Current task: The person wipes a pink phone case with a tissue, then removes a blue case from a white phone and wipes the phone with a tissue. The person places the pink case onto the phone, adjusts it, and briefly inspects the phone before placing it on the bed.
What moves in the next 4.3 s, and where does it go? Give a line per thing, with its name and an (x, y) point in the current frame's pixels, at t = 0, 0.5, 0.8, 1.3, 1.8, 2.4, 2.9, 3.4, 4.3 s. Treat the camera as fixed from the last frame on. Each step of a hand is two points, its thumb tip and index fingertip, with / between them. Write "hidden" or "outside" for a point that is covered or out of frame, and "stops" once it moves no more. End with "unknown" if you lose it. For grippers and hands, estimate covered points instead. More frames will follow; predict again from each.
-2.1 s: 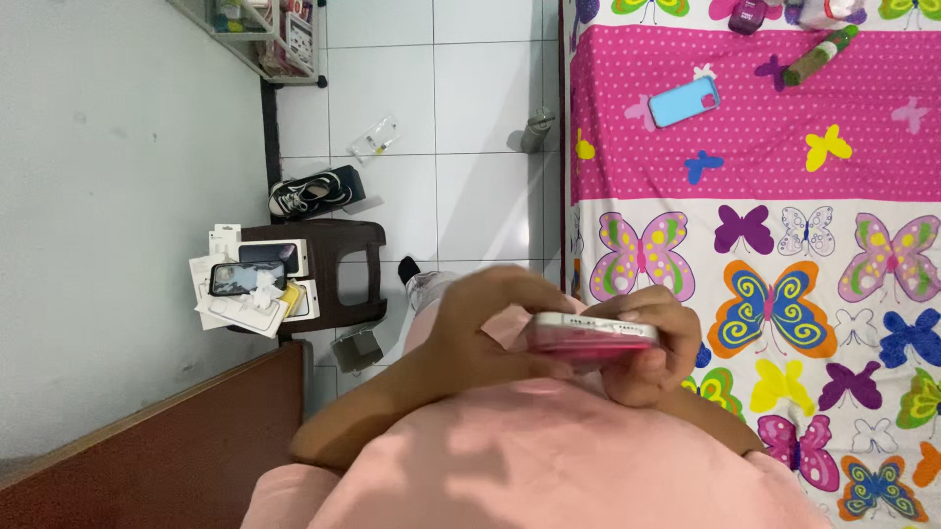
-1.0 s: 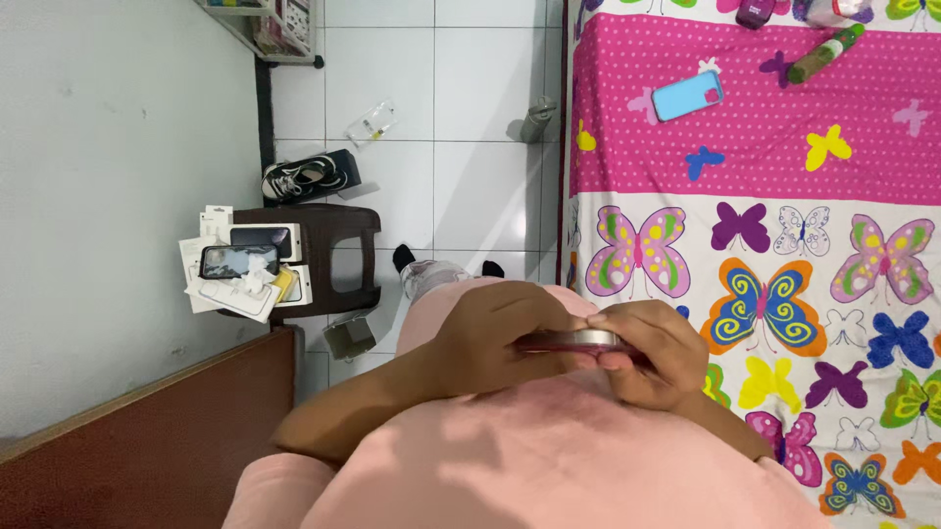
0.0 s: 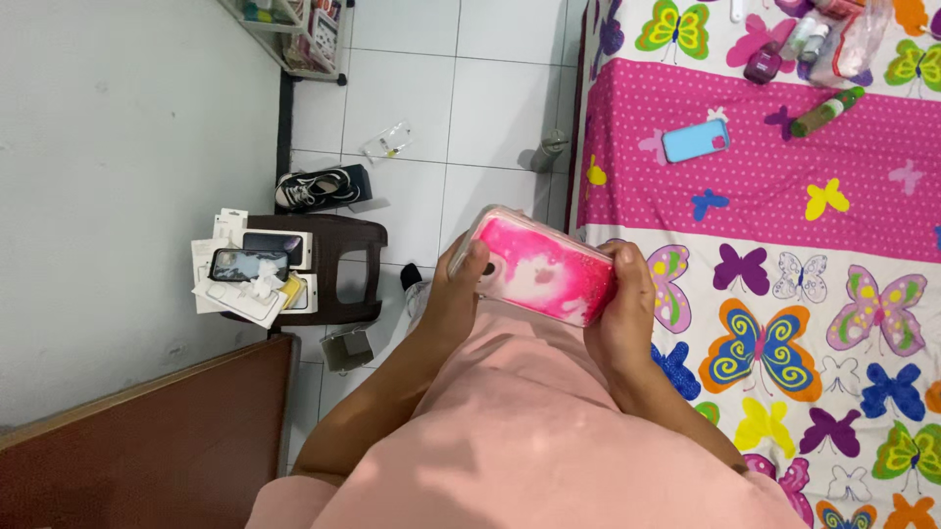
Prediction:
white phone in pink case: (535, 267) (432, 227) (259, 158) (287, 128) (315, 98) (302, 104) (307, 107) (314, 103) (352, 100)
left hand: (480, 240)/(504, 231) (345, 198)/(454, 182) (169, 157)/(272, 111) (224, 106)/(318, 85) (269, 98)/(335, 94) (307, 119)/(323, 94) (319, 107)/(337, 103) (329, 108)/(345, 94) (280, 106)/(326, 79)
right hand: (626, 253)/(602, 257) (497, 243)/(472, 232) (477, 190)/(458, 202) (291, 205)/(295, 134) (351, 157)/(355, 120) (334, 170)/(333, 128) (325, 170)/(325, 124) (328, 170)/(331, 124) (403, 140)/(393, 100)

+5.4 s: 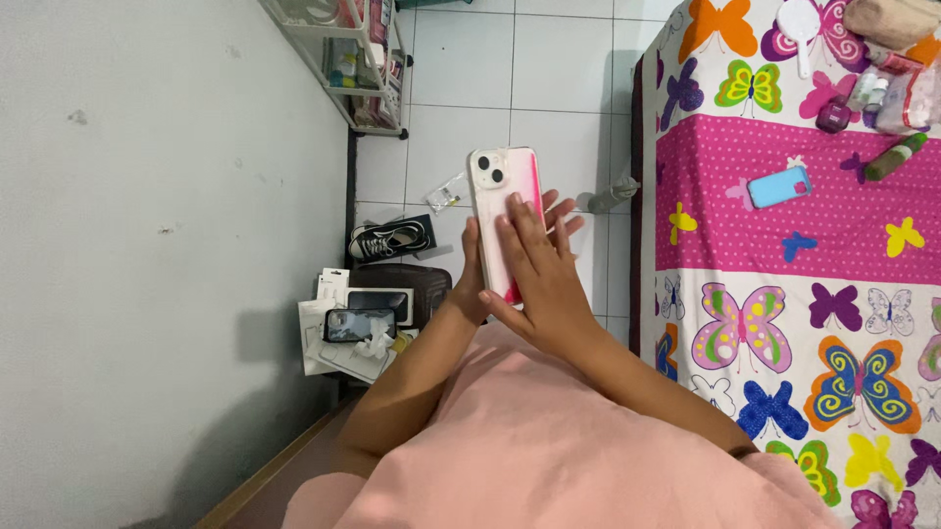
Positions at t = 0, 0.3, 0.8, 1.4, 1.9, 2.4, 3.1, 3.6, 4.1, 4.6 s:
white phone in pink case: (507, 223) (522, 248) (577, 245) (725, 130) (737, 139) (752, 87) (731, 104) stops
blue phone case: (779, 187) (779, 187) (779, 187) (779, 187) (779, 187) (779, 187) (637, 224) (407, 291) (329, 379) (377, 411)
left hand: (461, 217)/(550, 193) (466, 216)/(564, 205) (532, 211)/(623, 234) (669, 123)/(723, 143) (701, 151)/(693, 183) (660, 158)/(657, 187) (588, 221)/(573, 240) (373, 279)/(402, 263) (281, 399)/(295, 368) (325, 417)/(345, 395)
right hand: (481, 294)/(501, 218) (569, 230)/(579, 191) (642, 209)/(635, 180) (671, 200)/(744, 132) (711, 177)/(719, 171) (717, 117)/(742, 103) (630, 216)/(635, 210) (459, 299)/(447, 285) (417, 323)/(402, 309) (364, 366)/(358, 356)

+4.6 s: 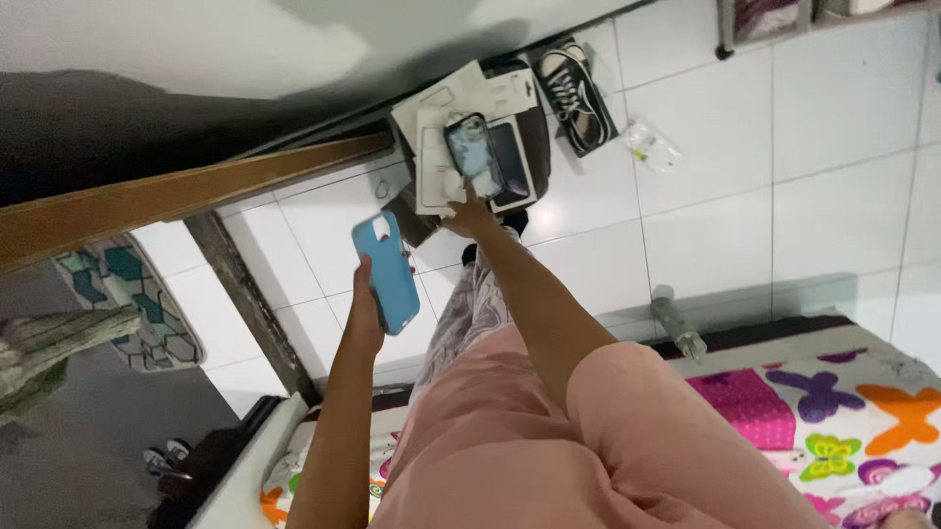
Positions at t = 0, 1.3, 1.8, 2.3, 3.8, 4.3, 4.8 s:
blue phone case: (387, 272) outside outside outside outside outside outside
crumpled white tissue: (460, 184) outside outside outside outside outside outside
left hand: (360, 257)/(393, 248) outside outside outside outside outside outside
right hand: (431, 223)/(439, 194) outside outside outside outside outside outside

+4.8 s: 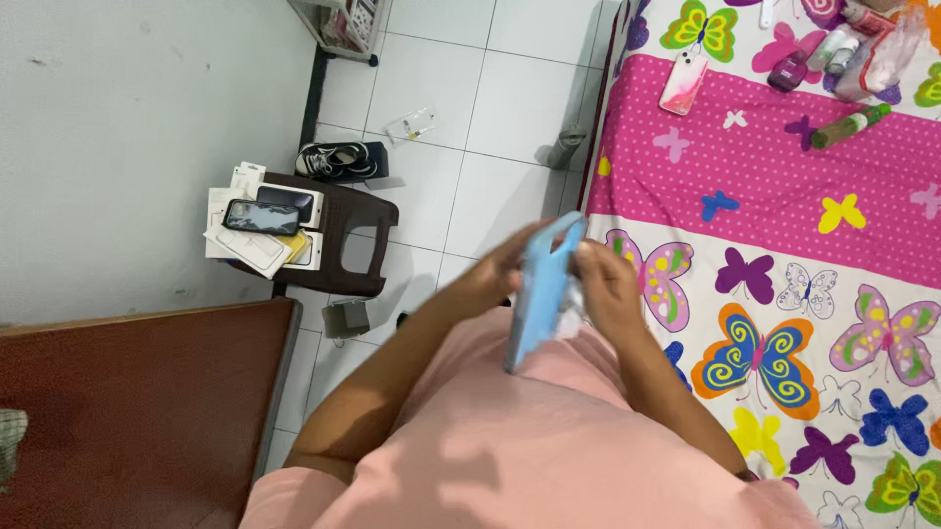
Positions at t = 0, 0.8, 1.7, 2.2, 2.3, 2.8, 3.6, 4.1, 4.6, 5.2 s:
blue phone case: (541, 291) (526, 239) (511, 202) (541, 226) (527, 228) (565, 261) (553, 316) (524, 316) (433, 288) (314, 308)
crumpled white tissue: (570, 312) hidden (566, 295) (544, 321) (570, 315) (635, 233) (630, 291) (591, 281) (481, 245) (383, 281)
left hand: (532, 283)/(563, 225) (503, 202)/(511, 203) (525, 252)/(528, 221) (533, 282)/(522, 186) (519, 277)/(550, 201) (540, 263)/(544, 236) (563, 274)/(569, 265) (537, 272)/(527, 259) (421, 251)/(422, 230) (314, 284)/(309, 270)
right hand: (578, 255)/(565, 263) (564, 254)/(540, 245) (555, 299)/(567, 291) (527, 331)/(536, 315) (551, 306)/(554, 303) (598, 221)/(634, 192) (589, 279)/(595, 283) (552, 267)/(564, 272) (446, 239)/(463, 241) (352, 267)/(345, 265)

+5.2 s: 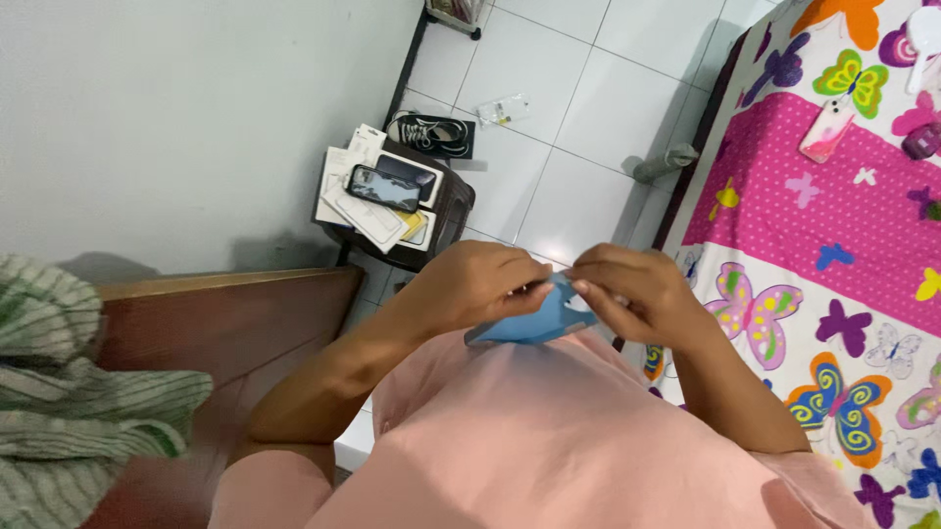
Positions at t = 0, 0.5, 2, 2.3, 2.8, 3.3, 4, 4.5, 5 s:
blue phone case: (532, 314) (511, 327) (506, 286) (499, 272) (529, 224) (502, 245) (518, 264) (527, 257) (532, 275)
crumpled white tissue: (617, 304) (588, 312) hidden (571, 262) (535, 282) (576, 287) (553, 282) (559, 250) (575, 253)
left hand: (549, 292)/(544, 276) (518, 323)/(517, 301) (525, 248)/(532, 220) (511, 227)/(524, 212) (513, 240)/(515, 238) (471, 226)/(476, 238) (508, 238)/(513, 235) (521, 273)/(531, 231) (513, 318)/(537, 268)
right hand: (579, 281)/(571, 276) (550, 301)/(552, 305) (554, 242)/(570, 238) (543, 252)/(562, 242) (496, 280)/(521, 276) (541, 279)/(552, 287) (521, 270)/(534, 281) (530, 224)/(538, 241) (535, 241)/(540, 256)

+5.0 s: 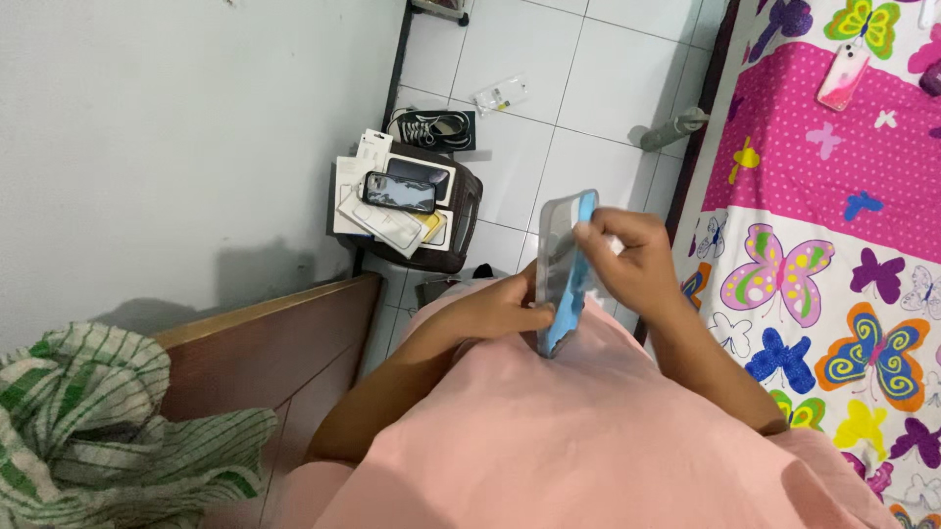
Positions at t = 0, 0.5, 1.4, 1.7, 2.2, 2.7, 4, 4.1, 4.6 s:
blue phone case: (566, 270) (551, 222) (595, 228) (599, 252) (578, 262) (576, 268) (576, 252) (576, 253) (583, 239)
crumpled white tissue: (612, 247) (570, 293) (579, 313) (578, 317) (594, 311) (591, 311) (598, 279) (598, 279) hidden
left hand: (549, 315)/(568, 260) (536, 250)/(562, 243) (547, 291)/(537, 265) (538, 296)/(539, 272) (526, 290)/(519, 284) (521, 288)/(525, 297) (556, 288)/(538, 293) (554, 283)/(535, 290) (551, 292)/(538, 291)
right hand: (570, 238)/(575, 253) (537, 291)/(535, 309) (556, 265)/(548, 287) (548, 276)/(545, 299) (571, 252)/(555, 276) (567, 258)/(562, 283) (566, 274)/(576, 289) (567, 274)/(575, 288) (560, 281)/(555, 258)

